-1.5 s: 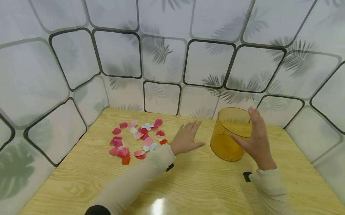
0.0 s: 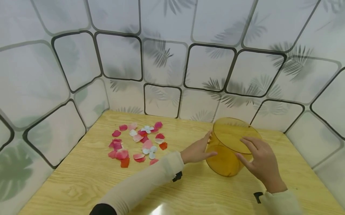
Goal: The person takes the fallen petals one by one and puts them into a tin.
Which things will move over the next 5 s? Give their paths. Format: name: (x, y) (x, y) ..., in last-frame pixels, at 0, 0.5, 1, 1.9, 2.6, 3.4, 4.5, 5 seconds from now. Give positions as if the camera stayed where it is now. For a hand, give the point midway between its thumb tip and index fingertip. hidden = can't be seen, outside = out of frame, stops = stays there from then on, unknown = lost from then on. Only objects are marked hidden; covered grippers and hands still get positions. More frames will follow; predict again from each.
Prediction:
small pinkish-white petal: (160, 141) (160, 141) (160, 141) (160, 141) (163, 140) (216, 117) (216, 155) (216, 155)
left hand: (215, 140) (217, 144) (169, 154) (161, 140) (162, 138) (214, 116) (234, 127) (193, 138)
right hand: (238, 146) (232, 151) (233, 151) (234, 155) (230, 153) stops

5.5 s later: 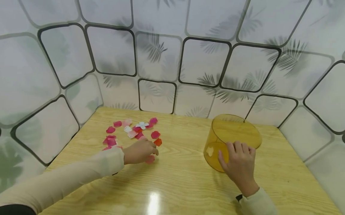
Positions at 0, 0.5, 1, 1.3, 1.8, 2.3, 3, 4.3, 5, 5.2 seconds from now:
coral pink petal: (150, 159) (151, 159) (152, 157) (153, 156) (161, 148) (186, 136) (225, 116) hidden hidden hidden
left hand: (155, 158) (151, 160) (151, 157) (154, 155) (161, 148) (183, 129) (226, 118) (235, 125) (164, 144) (151, 150)

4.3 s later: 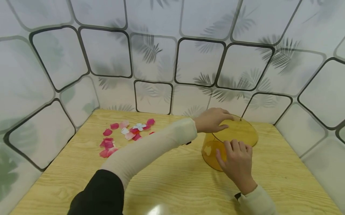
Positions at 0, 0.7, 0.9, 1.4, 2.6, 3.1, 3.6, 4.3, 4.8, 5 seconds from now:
white flower-shaped petal: (143, 150) (143, 150) (143, 150) (142, 151) (143, 145) (150, 136) (157, 126) (198, 113) (226, 117) (227, 124)
left hand: (231, 124) (161, 145) (149, 151) (144, 150) (143, 147) (143, 139) (156, 124) (199, 112) (225, 114) (230, 117)

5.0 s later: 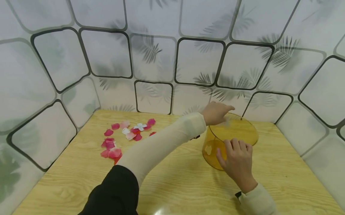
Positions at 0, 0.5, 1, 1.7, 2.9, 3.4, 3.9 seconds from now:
white flower-shaped petal: (226, 123) (219, 153) stops
white oval petal: (140, 147) (140, 147) (140, 147) (140, 147) (141, 144) (145, 126) (198, 116)
left hand: (230, 116) (228, 119) (200, 130) (148, 147) (138, 147) (144, 134) (195, 119)

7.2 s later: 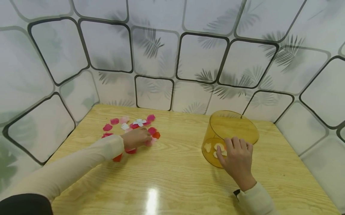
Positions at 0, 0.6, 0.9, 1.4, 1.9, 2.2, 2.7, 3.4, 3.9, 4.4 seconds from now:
light pink petal: (151, 142) (153, 139) (156, 135) (181, 121) (219, 112) (225, 112) (218, 144) stops
left hand: (148, 144) (151, 140) (152, 135) (180, 120) (218, 109) (226, 109) (232, 115) (193, 125) (144, 145) (132, 148)

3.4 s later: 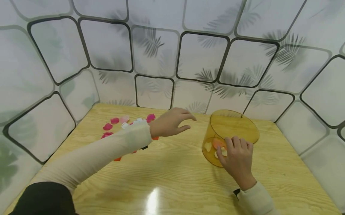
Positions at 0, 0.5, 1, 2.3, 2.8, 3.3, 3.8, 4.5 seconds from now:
deep pink petal with white edge: (134, 152) (134, 152) (132, 149) (170, 133) (213, 116) (224, 122) (215, 147) (215, 147)
left hand: (193, 125) (144, 145) (132, 147) (169, 131) (210, 114) (222, 119) (222, 118) (184, 119)

